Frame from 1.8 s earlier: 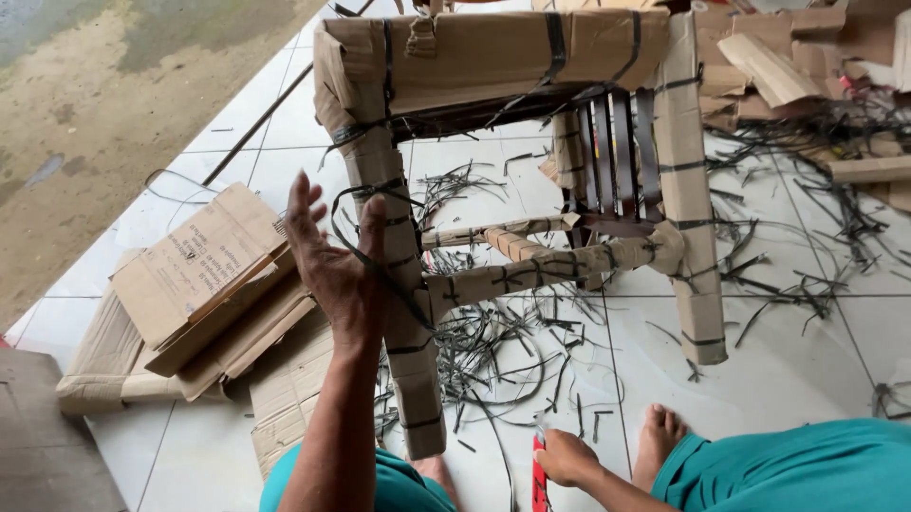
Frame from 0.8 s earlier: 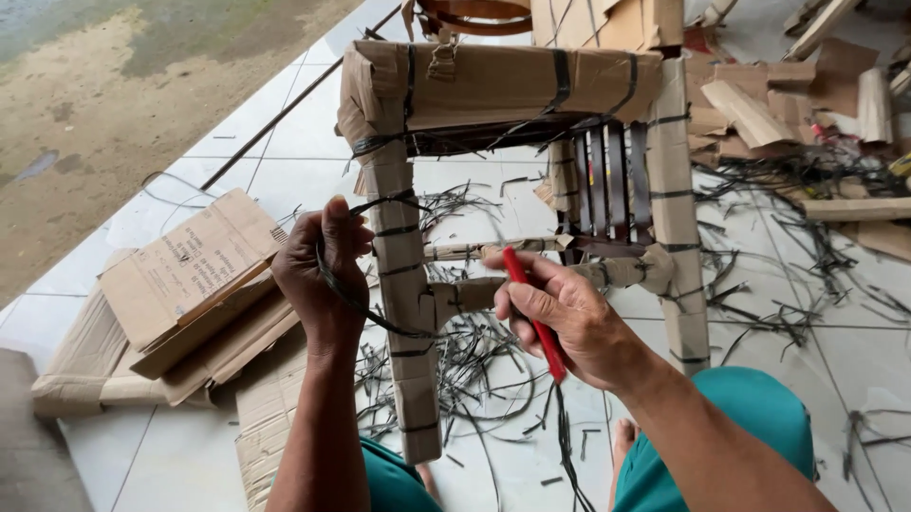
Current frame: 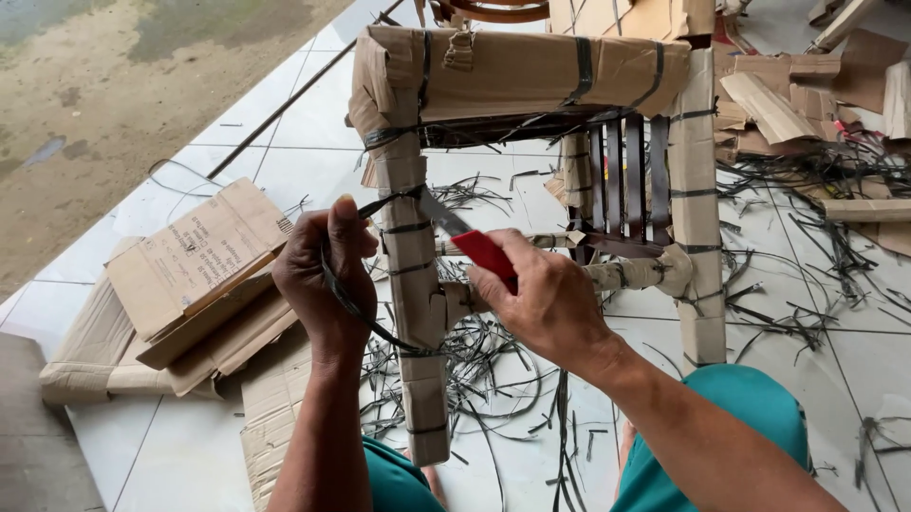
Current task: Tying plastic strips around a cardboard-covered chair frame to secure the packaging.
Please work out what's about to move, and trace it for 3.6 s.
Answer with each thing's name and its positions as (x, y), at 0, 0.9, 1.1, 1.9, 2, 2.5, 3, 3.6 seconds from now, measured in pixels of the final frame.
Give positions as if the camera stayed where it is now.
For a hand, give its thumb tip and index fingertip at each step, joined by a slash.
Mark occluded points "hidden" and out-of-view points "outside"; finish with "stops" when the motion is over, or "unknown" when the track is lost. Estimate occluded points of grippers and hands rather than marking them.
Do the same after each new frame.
red utility knife: (474, 245) (449, 224) (529, 179) (729, 220) (762, 231) (900, 274) (855, 337) (780, 198)
black plastic strip: (332, 277) (352, 269) (326, 275) hidden hidden hidden hidden hidden
left hand: (345, 197)/(365, 224) (370, 201)/(383, 233) (325, 196)/(347, 227) (394, 269)/(328, 221) (419, 274)/(344, 234) (442, 277)/(412, 266) (444, 269)/(409, 265) (437, 264)/(409, 253)
right hand: (470, 268)/(485, 242) (453, 244)/(467, 213) (519, 199)/(533, 189) (710, 222)/(695, 215) (748, 226)/(728, 218) outside/(860, 246) (836, 322)/(821, 311) (746, 192)/(756, 227)

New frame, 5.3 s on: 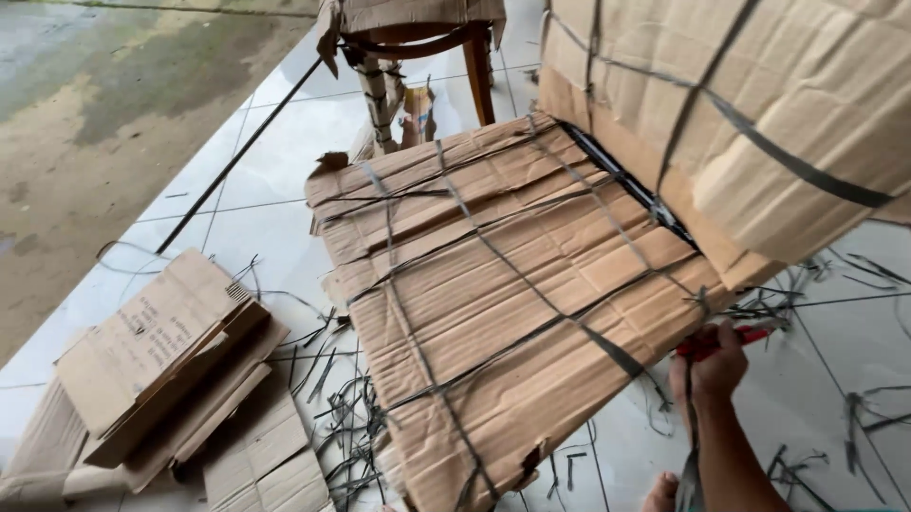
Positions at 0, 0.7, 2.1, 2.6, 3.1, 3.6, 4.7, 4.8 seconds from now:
cardboard-wrapped wooden chair: (555, 263) (575, 256) (640, 256) (634, 246) (629, 267) (612, 257) stops
red utility knife: (723, 340) (734, 394) outside outside outside outside outside outside
right hand: (724, 322)/(715, 332) (743, 361)/(729, 375) outside (861, 507)/(851, 500) (883, 509)/(880, 507) (906, 490)/(877, 492) (682, 511)/outside outside

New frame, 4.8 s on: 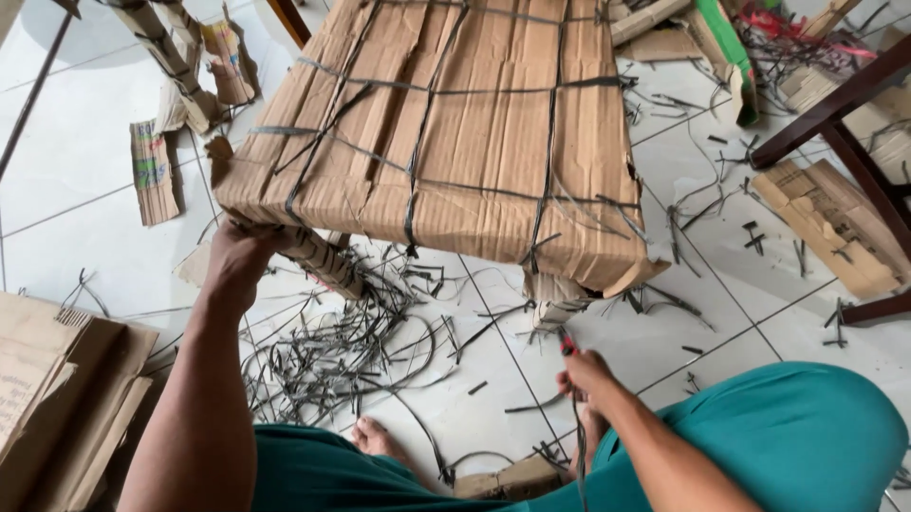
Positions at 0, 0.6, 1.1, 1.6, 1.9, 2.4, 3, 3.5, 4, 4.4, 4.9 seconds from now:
cardboard-wrapped wooden chair: (448, 135) (455, 122) (453, 136) (316, 179) (242, 189) (187, 153) (162, 117) (165, 110) (152, 110) (192, 153) (260, 123)
red utility knife: (571, 358) (513, 428) stops
left hand: (296, 238)/(278, 206) (303, 230)/(291, 208) (300, 276)/(297, 261) (188, 376)/(172, 344) (110, 402)/(78, 374) outside outside outside unknown
right hand: (566, 351)/(564, 363) (547, 323)/(561, 302) (549, 311)/(565, 290) (495, 319)/(502, 289) (464, 317)/(478, 284) (429, 265)/(435, 241) (387, 190)/(414, 193) (383, 155)/(431, 174) (440, 250)/(456, 231) (441, 260)/(450, 233) (493, 285)/(485, 295)

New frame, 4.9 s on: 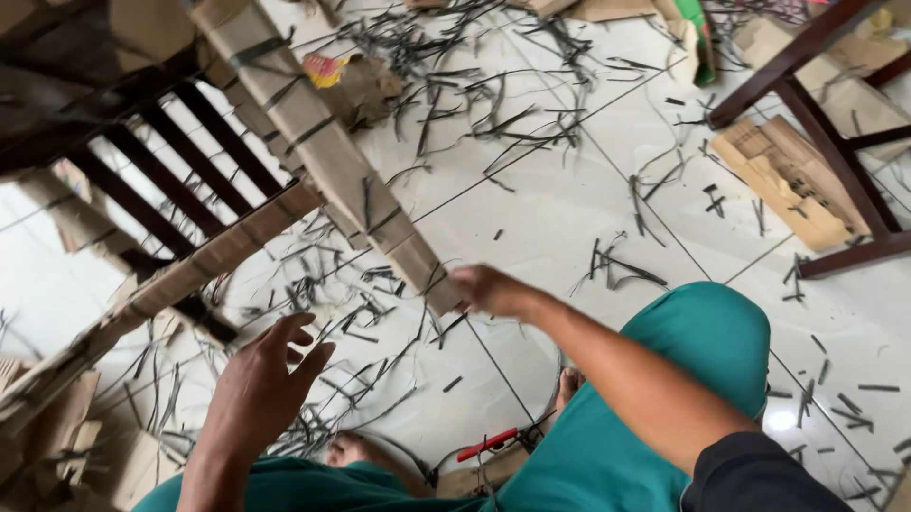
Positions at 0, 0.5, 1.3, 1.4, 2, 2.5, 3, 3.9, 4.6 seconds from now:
thin black plastic strip: hidden hidden (516, 154) (516, 154) (512, 178) (472, 130) (346, 309) (355, 209) (356, 200)
left hand: (329, 347)/(315, 320) (380, 275)/(354, 244) (268, 280)/(316, 305) (271, 313)/(309, 324) (299, 310)/(321, 279) (231, 242)/(277, 258) (304, 273)/(349, 276) (318, 203)/(353, 225) (307, 199)/(318, 222)
right hand: (445, 286)/(439, 295) (481, 280)/(483, 286) (497, 191)/(493, 188) (498, 190)/(486, 163) (511, 208)/(513, 190) (508, 133)/(482, 108) (458, 347)/(417, 346) (398, 205)/(381, 188) (395, 177)/(406, 195)

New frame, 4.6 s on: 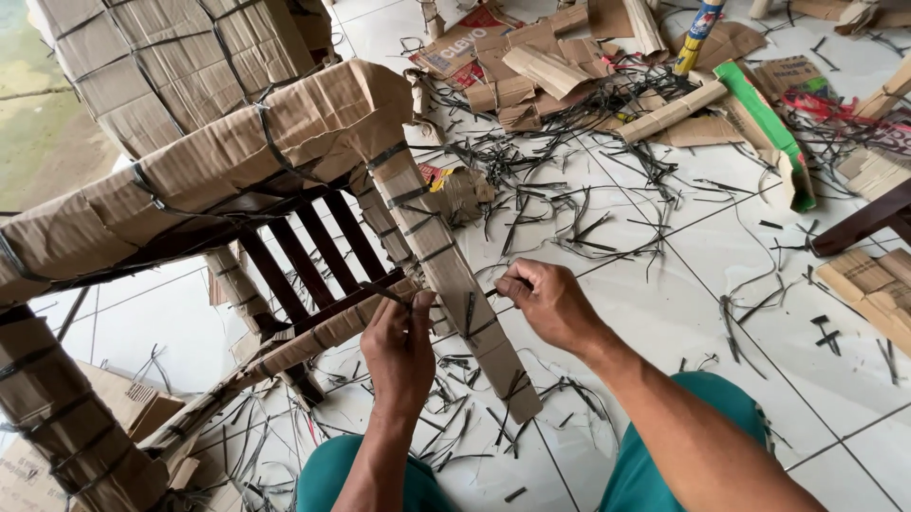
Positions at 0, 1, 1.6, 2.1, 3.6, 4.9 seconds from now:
left hand: (424, 294)/(428, 313) (362, 300)/(397, 274) (433, 286)/(434, 271) (455, 293)/(446, 268) (460, 296)/(467, 302) (457, 310)/(458, 303)
right hand: (495, 281)/(501, 296) (496, 272)/(505, 295) (497, 272)/(507, 289) (484, 288)/(492, 299) (476, 291)/(484, 297) (500, 280)/(482, 270)

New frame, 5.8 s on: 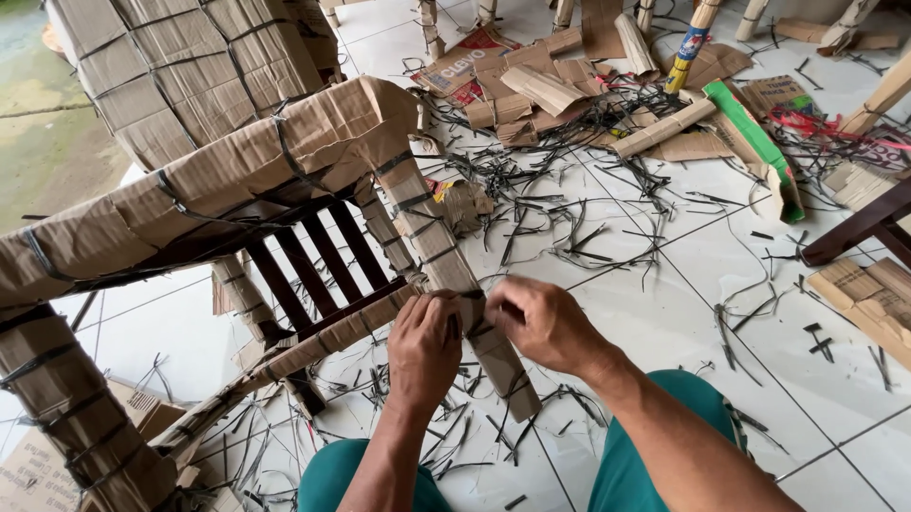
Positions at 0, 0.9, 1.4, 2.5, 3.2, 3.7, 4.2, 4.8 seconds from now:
thin black plastic strip: (471, 299) (467, 300) (468, 308) (471, 302) (434, 317) (443, 313) stops
left hand: (453, 303)/(460, 312) (462, 307)/(456, 306) (460, 312)/(455, 317) (457, 310)/(459, 318) (436, 323)/(445, 320) (422, 307)/(426, 318) (427, 299)/(438, 313) (462, 311)/(457, 303)
right hand: (487, 312)/(484, 313) (480, 295)/(483, 300) (475, 310)/(483, 310) (479, 290)/(485, 296) (426, 324)/(443, 344) (464, 285)/(465, 309) (463, 280)/(472, 301) (447, 305)/(456, 316)

